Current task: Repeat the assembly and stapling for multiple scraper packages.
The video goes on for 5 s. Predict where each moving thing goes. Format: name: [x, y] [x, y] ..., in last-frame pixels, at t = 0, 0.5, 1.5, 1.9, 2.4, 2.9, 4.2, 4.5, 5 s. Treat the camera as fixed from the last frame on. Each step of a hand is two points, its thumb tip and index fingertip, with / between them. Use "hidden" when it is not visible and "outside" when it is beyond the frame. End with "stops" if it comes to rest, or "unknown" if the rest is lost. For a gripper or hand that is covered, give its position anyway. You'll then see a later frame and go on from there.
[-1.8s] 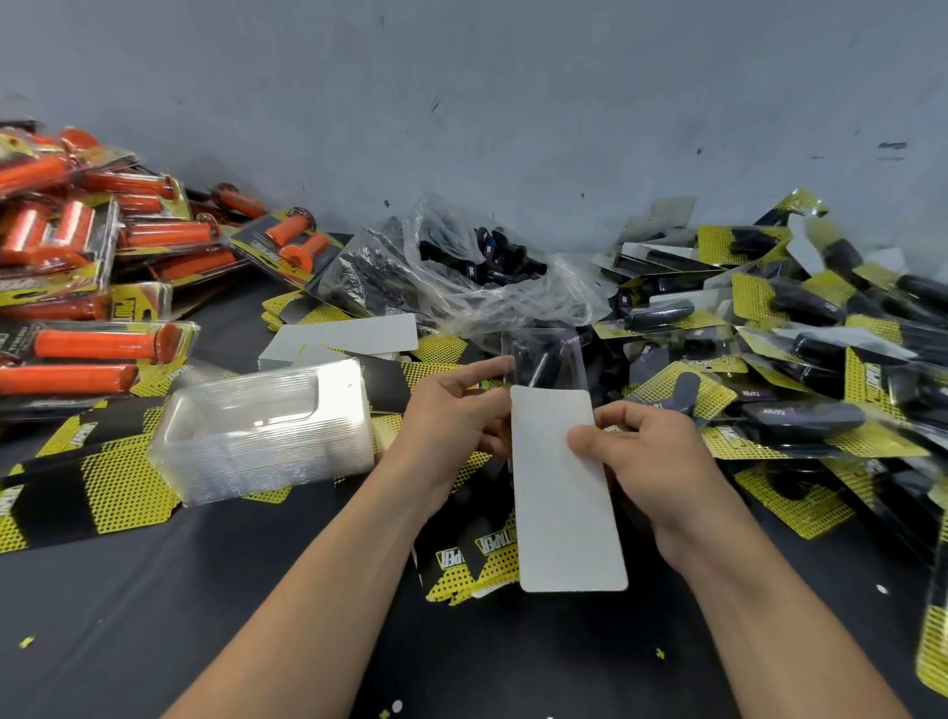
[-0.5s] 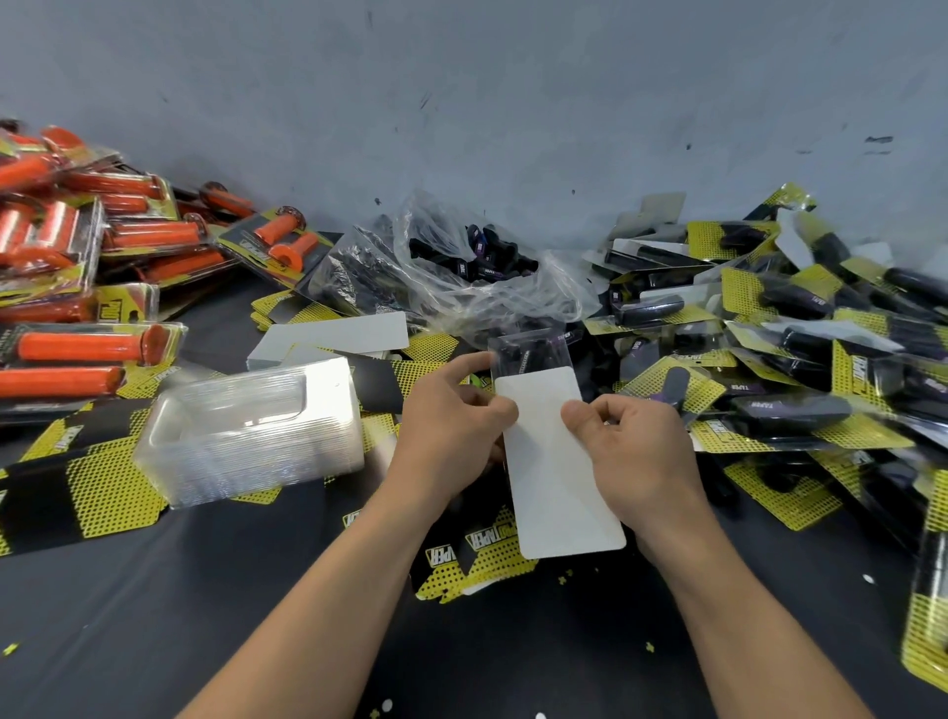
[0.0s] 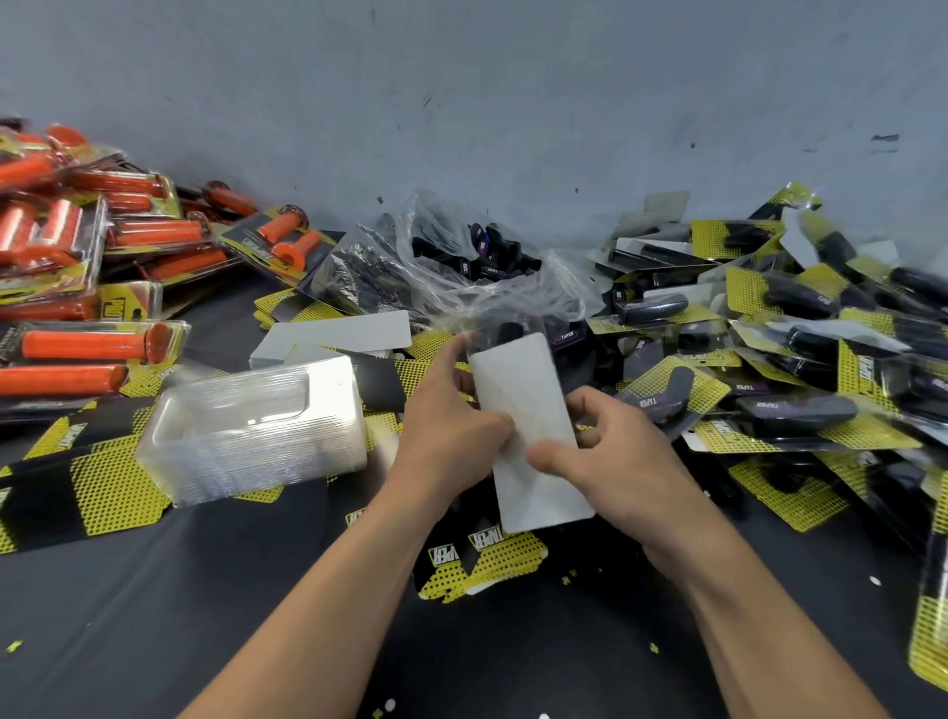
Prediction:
yellow-black carded blister pack with black part: [529, 430] [551, 385] [506, 366] [512, 375] [459, 352] [457, 353] [506, 362] [468, 367] [525, 384]
black stapler: [570, 546] [570, 546] [570, 546] [570, 546] [558, 501] [562, 483] [550, 490] [568, 523] [548, 544]
left hand: [501, 423]/[493, 332] [535, 451]/[518, 320] [502, 389]/[471, 360] [503, 367]/[514, 365] [464, 357]/[451, 345] [455, 357]/[445, 345] [499, 369]/[499, 347] [459, 354]/[454, 348] [515, 361]/[519, 362]
right hand: [528, 445]/[538, 433] [571, 396]/[575, 441] [552, 411]/[557, 373] [540, 438]/[542, 416] [503, 499]/[559, 426] [519, 506]/[534, 455] [513, 466]/[525, 451] [522, 479]/[520, 490] [527, 438]/[535, 454]

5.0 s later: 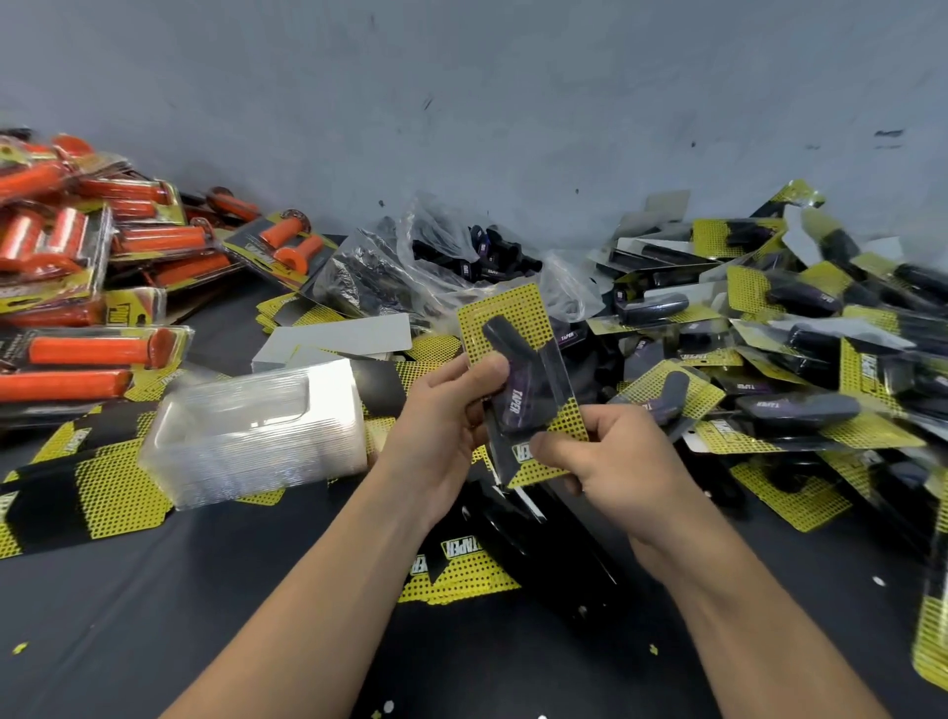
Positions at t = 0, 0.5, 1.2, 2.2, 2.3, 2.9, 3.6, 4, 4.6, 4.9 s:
yellow-black carded blister pack with black part: [523, 385] [534, 406] [752, 309] stops
clear plastic blister shell: hidden hidden hidden [244, 424] [244, 421] [351, 361] [522, 410] [462, 397] stops
black angled part with purple label: hidden hidden hidden hidden hidden [554, 341] [554, 341] [554, 341] [548, 342] [568, 431]
left hand: [512, 362]/[517, 363] [455, 352]/[487, 362] [436, 350]/[422, 276] [264, 398]/[271, 378] [263, 392]/[264, 374] [356, 290]/[360, 287] [495, 356]/[529, 374] [429, 343]/[481, 354] [428, 347]/[473, 353] [436, 345]/[481, 352]
right hand: [525, 439]/[534, 455] [568, 434]/[570, 454] [533, 440]/[528, 430] [523, 467]/[511, 462] [522, 466]/[510, 463] [537, 420]/[537, 416] [548, 404]/[540, 436] [542, 384]/[529, 395] [586, 340]/[574, 346] [604, 371]/[596, 403]

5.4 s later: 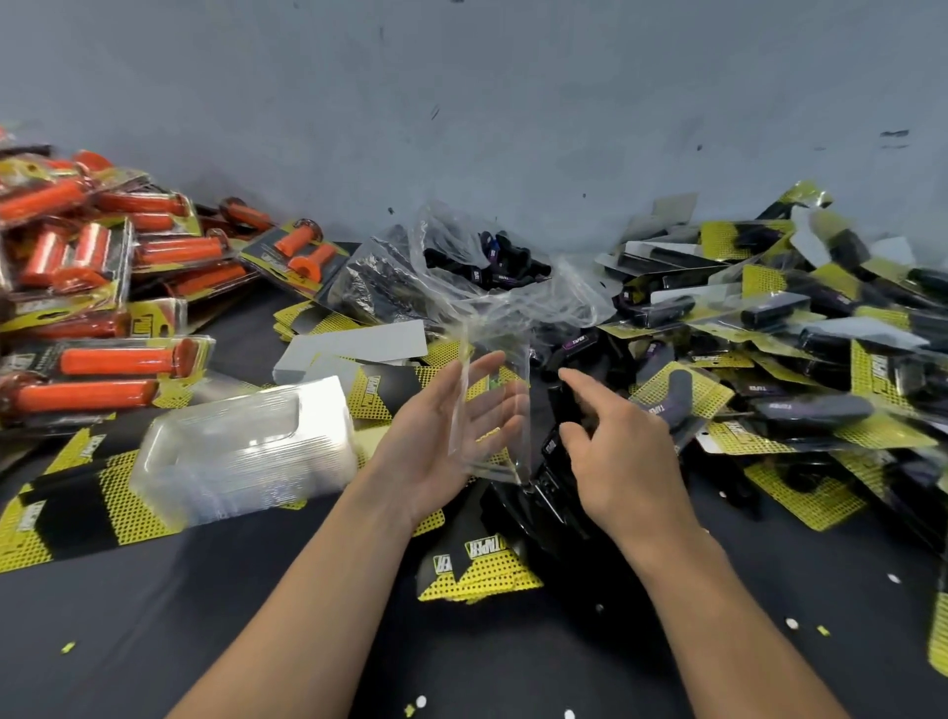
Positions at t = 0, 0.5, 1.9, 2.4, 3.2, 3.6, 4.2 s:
black stapler: [566, 541] [566, 541] [566, 541] [566, 541] [566, 551] [584, 544] [610, 534]
clear plastic blister shell: [492, 408] [507, 407] [518, 412] [509, 417] [436, 391] [430, 386] [445, 389]
black angled part with purple label: [560, 430] [523, 415] [526, 406] [515, 404] [431, 388] [424, 384] [436, 391]
yellow-black card with white back: [481, 541] [481, 541] [481, 541] [481, 541] [481, 541] [481, 541] [464, 508]
left hand: [463, 359]/[504, 363] [482, 361]/[524, 365] [529, 461]/[553, 372] [521, 453]/[543, 372] [455, 406]/[445, 348] [450, 404]/[439, 347] [455, 405]/[451, 350]
right hand: [565, 416]/[567, 353] [508, 412]/[533, 363] [521, 383]/[537, 377] [553, 385]/[545, 378] [480, 481]/[511, 399] [507, 449]/[496, 436] [497, 494]/[466, 488]

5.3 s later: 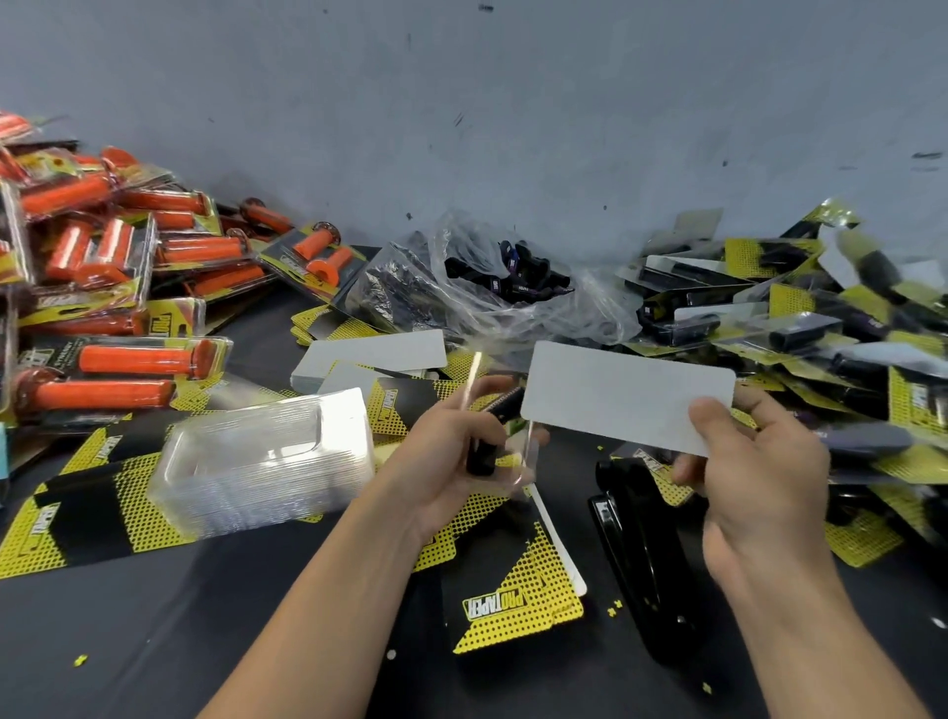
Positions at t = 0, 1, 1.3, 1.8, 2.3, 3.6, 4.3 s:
clear plastic blister shell: [501, 422] [557, 431] [554, 424] [506, 393] [537, 406] [571, 395] [580, 399]
black angled part with purple label: [490, 427] [538, 413] [554, 409] [497, 391] [519, 401] hidden hidden
yellow-black card with white back: [627, 397] [627, 445] [671, 405] [626, 400] [678, 408] [614, 437] [628, 448]
left hand: [513, 449]/[524, 387] [544, 495]/[582, 413] [535, 419]/[514, 350] [545, 420]/[529, 374] [526, 445]/[520, 375] [545, 410]/[542, 390] [559, 413]/[562, 402]
right hand: [698, 398]/[697, 386] [650, 432]/[648, 408] [680, 419]/[699, 405] [648, 409]/[656, 401] [705, 424]/[711, 404] [628, 425]/[625, 429] [630, 437]/[603, 444]

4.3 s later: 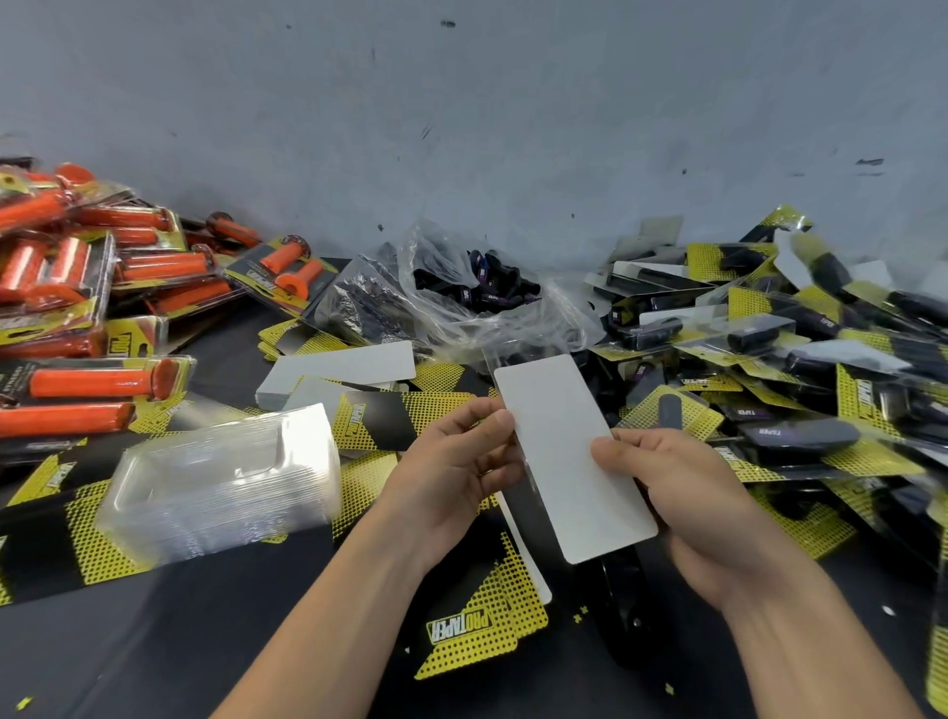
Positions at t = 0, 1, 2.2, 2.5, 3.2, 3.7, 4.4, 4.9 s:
clear plastic blister shell: [541, 408] [545, 415] [534, 407] [535, 411] [532, 415] [525, 420] [539, 414] [559, 409]
yellow-black card with white back: [575, 457] [579, 452] [547, 464] [561, 462] [554, 470] [543, 470] [554, 440] [560, 409]
left hand: [519, 422]/[522, 411] [531, 434]/[518, 400] [509, 443]/[470, 389] [500, 435]/[469, 391] [489, 452]/[500, 455] [491, 421]/[500, 438] [528, 449]/[513, 408] [522, 436]/[535, 440]
right hand: [591, 443]/[565, 451] [592, 443]/[568, 451] [549, 453]/[573, 487] [564, 441]/[562, 456] [554, 449]/[565, 470] [535, 444]/[564, 480] [557, 470]/[548, 462] [574, 430]/[566, 453]

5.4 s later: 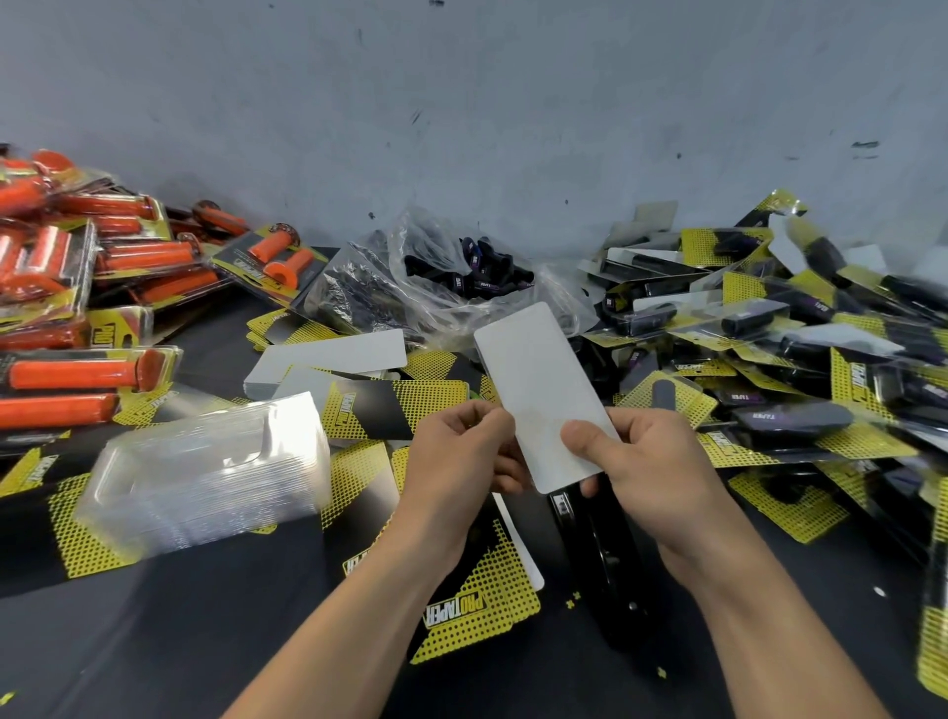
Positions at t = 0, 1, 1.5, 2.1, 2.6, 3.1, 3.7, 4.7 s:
black stapler: [600, 554] [600, 554] [600, 554] [600, 554] [600, 554] [580, 554] [524, 506] [503, 500]
clear plastic blister shell: [545, 397] [539, 392] [529, 378] [478, 410] [498, 407] [465, 401] [464, 388] [480, 387]
black angled part with purple label: hidden hidden hidden [472, 386] [487, 401] [454, 401] [449, 387] [465, 387]
yellow-black card with white back: [547, 397] [539, 392] [529, 378] [478, 410] [498, 407] [465, 401] [464, 388] [480, 387]
left hand: [504, 425]/[519, 434] [549, 478]/[537, 414] [531, 455]/[534, 419] [493, 403]/[509, 404] [494, 403]/[505, 393] [472, 407]/[470, 387] [451, 384]/[474, 358] [474, 395]/[486, 373]
right hand: [564, 418]/[554, 435] [561, 418]/[566, 456] [536, 445]/[539, 440] [486, 486]/[501, 449] [526, 457]/[580, 490] [559, 455]/[630, 531] [497, 532]/[515, 467] [502, 484]/[523, 446]

